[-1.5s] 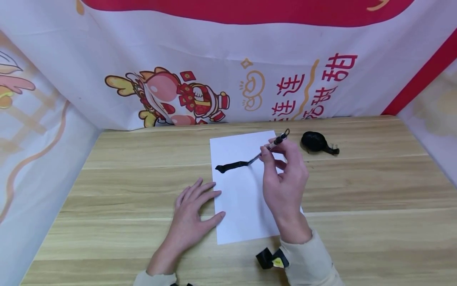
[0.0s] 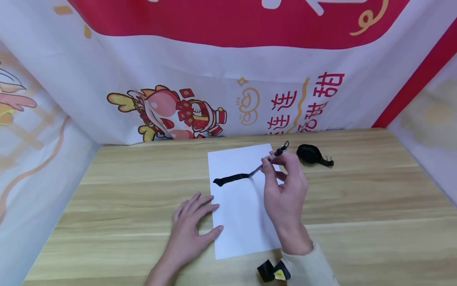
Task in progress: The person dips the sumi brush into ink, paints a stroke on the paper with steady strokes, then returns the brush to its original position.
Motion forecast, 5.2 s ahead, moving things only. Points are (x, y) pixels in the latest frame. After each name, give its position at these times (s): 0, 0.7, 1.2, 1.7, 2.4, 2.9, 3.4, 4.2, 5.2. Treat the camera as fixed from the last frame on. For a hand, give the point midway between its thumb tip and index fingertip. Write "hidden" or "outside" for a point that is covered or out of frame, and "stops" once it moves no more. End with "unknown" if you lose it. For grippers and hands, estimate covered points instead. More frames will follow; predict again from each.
sumi calligraphy brush: (268, 160) (269, 160) (271, 159) (274, 158) (277, 157) (279, 156) (282, 157) (285, 157) (288, 156)
right hand: (264, 157) (264, 156) (266, 155) (269, 154) (274, 153) (276, 152) (277, 153) (280, 153) (283, 152)

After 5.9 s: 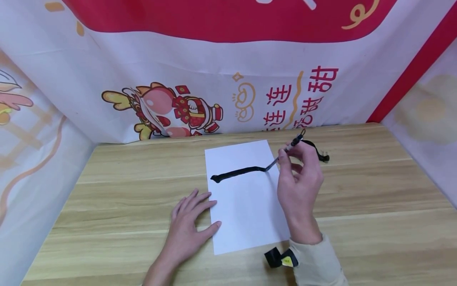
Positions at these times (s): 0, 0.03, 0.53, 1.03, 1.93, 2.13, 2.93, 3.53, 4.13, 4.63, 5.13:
sumi calligraphy brush: (286, 150) (286, 150) (286, 150) (287, 149) (290, 150) (290, 150) (293, 149) (302, 147) (303, 146) (305, 146) (324, 151)
right hand: (282, 146) (282, 146) (283, 146) (283, 146) (287, 145) (287, 145) (290, 144) (300, 142) (301, 141) (301, 141) (320, 146)

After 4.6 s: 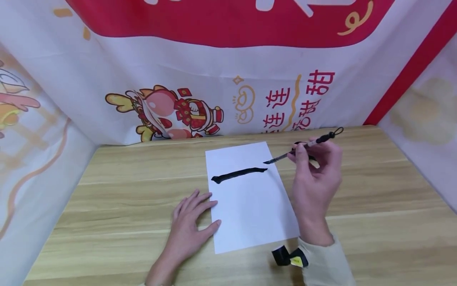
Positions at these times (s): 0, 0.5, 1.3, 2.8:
sumi calligraphy brush: (303, 146) (321, 151) (330, 185) (325, 198)
right hand: (300, 141) (317, 146) (324, 178) (313, 192)

